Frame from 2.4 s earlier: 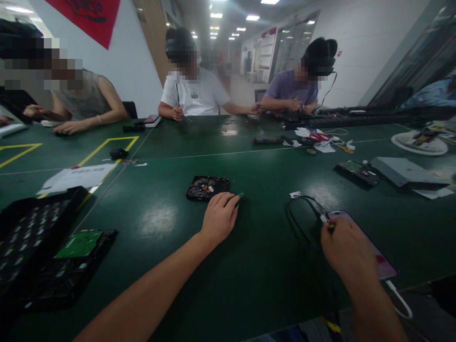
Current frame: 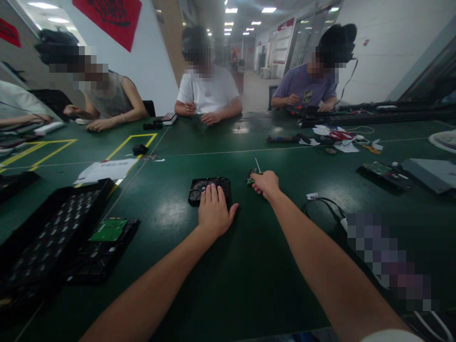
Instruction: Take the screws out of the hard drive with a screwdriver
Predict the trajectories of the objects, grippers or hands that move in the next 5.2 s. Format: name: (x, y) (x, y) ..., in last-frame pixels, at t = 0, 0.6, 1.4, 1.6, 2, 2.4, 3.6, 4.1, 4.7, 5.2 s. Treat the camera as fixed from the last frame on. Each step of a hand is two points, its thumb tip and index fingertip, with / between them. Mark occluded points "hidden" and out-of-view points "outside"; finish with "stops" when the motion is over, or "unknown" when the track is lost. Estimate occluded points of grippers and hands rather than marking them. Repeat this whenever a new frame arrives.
black hard drive: (209, 190) (222, 189) (226, 188) (226, 188) (231, 188) (233, 189) stops
green circuit board: (252, 178) (270, 169) (246, 188) (243, 188) (251, 186) (251, 186) (244, 190) (240, 192) stops
black and yellow screwdriver: (260, 173) (285, 176) (257, 188) (265, 186) (271, 184) (269, 182) (263, 185) (258, 186) stops
left hand: (237, 203)/(222, 186) (252, 205)/(234, 187) (250, 203)/(248, 188) (242, 197)/(242, 186) (226, 193)/(222, 180) (225, 193)/(225, 176) (219, 188)/(222, 181) (219, 188)/(222, 185) (220, 188)/(223, 186) (222, 188)/(224, 186)
right hand: (252, 176)/(253, 181) (271, 173)/(272, 178) (246, 196)/(251, 196) (250, 189)/(254, 185) (257, 186)/(261, 179) (256, 188)/(261, 171) (251, 189)/(254, 178) (248, 192)/(251, 181) stops

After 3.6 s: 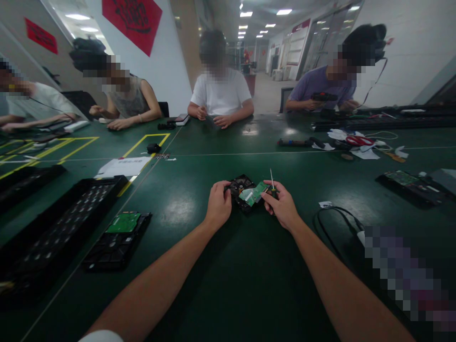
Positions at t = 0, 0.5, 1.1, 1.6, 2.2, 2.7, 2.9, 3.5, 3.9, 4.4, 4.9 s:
black and yellow screwdriver: (274, 189) (268, 190) (268, 190) (267, 191) (269, 190) (268, 191) (269, 190) (274, 190) (284, 186) (272, 188) (271, 182)
left hand: (228, 189)/(231, 182) (228, 189)/(231, 186) (229, 190)/(232, 188) (231, 190)/(234, 188) (238, 194)/(238, 193) (238, 194)/(238, 193) (237, 194)/(238, 193) (256, 214)/(259, 204) (251, 209)/(257, 201) stops
right hand: (261, 193)/(265, 182) (258, 196)/(261, 185) (257, 197)/(260, 186) (257, 198)/(260, 186) (259, 197)/(260, 188) (259, 196)/(260, 188) (261, 196)/(262, 186) (266, 193)/(266, 187) (281, 188)/(282, 181) (272, 188)/(270, 189) (273, 184)/(268, 179)

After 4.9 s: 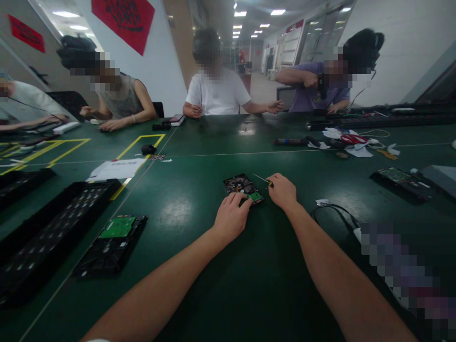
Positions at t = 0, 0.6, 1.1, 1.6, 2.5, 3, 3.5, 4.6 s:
black and yellow screwdriver: (269, 181) (271, 184) (270, 184) (272, 187) (273, 188) (274, 188) (274, 189) (278, 187)
left hand: (247, 208)/(253, 200) (247, 208)/(252, 200) (248, 208)/(253, 200) (248, 208)/(253, 201) (253, 214)/(256, 209) (254, 213)/(259, 203) (250, 213)/(260, 205) (234, 194)/(238, 190)
right hand: (271, 183)/(266, 179) (265, 185)/(270, 178) (268, 185)/(267, 181) (273, 190)/(270, 188) (275, 190)/(272, 189) stops

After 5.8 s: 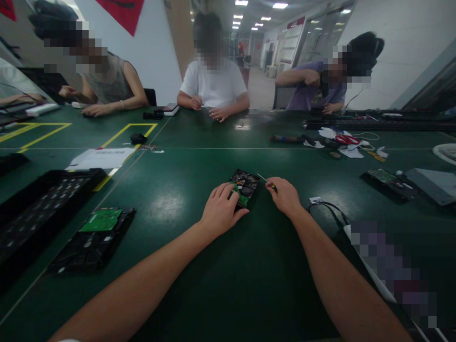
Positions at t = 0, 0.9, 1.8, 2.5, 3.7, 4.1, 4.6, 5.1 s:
black hard drive: (242, 188) (240, 185) (252, 201) (256, 211) stops
green circuit board: (240, 198) (230, 188) (240, 199) (247, 207) stops
black and yellow screwdriver: (270, 183) (278, 183) (295, 178) (264, 194) (265, 193) (265, 194) (263, 196) (261, 195)
left hand: (247, 210)/(239, 198) (238, 201)/(230, 189) (236, 216)/(238, 201) (244, 226)/(251, 202) stops
right hand: (270, 187)/(266, 187) (279, 187)/(276, 185) (291, 179)/(289, 176) (261, 195)/(260, 197) (265, 194)/(263, 195) (262, 196)/(262, 198) stops

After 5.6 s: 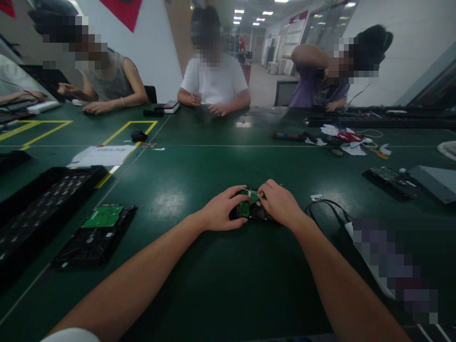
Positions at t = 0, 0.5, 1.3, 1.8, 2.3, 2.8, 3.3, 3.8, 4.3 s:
black and yellow screwdriver: (261, 193) (263, 190) (279, 173) (293, 172) (283, 172) (275, 173) (274, 173) (271, 172) (269, 171)
right hand: (261, 195)/(259, 194) (264, 193)/(263, 191) (277, 177)/(280, 166) (291, 172)/(303, 156) (275, 177)/(293, 157) (270, 180)/(281, 158) (268, 180)/(280, 158) (265, 178)/(276, 155) (264, 176)/(275, 153)

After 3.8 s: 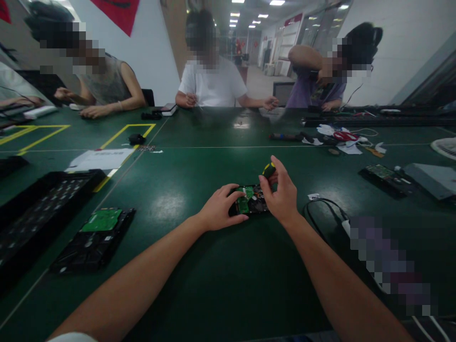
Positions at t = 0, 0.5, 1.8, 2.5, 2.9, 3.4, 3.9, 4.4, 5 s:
black hard drive: (251, 199) (250, 200) (242, 191) (249, 200) (246, 191) stops
black and yellow screwdriver: (267, 172) (265, 171) (281, 168) (257, 181) (222, 151) (226, 154) (230, 160) (230, 160) (237, 166)
left hand: (246, 218)/(246, 194) (246, 218)/(245, 194) (253, 217)/(233, 195) (247, 191)/(257, 170) (233, 159)/(225, 129) (234, 162)/(233, 145) (238, 163)/(236, 151) (239, 165)/(238, 152) (243, 170)/(245, 156)
right hand: (262, 178)/(272, 155) (261, 176)/(271, 153) (273, 176)/(294, 155) (252, 191)/(263, 170) (251, 189)/(260, 179) (249, 196)/(259, 180) (251, 190)/(257, 180) stops

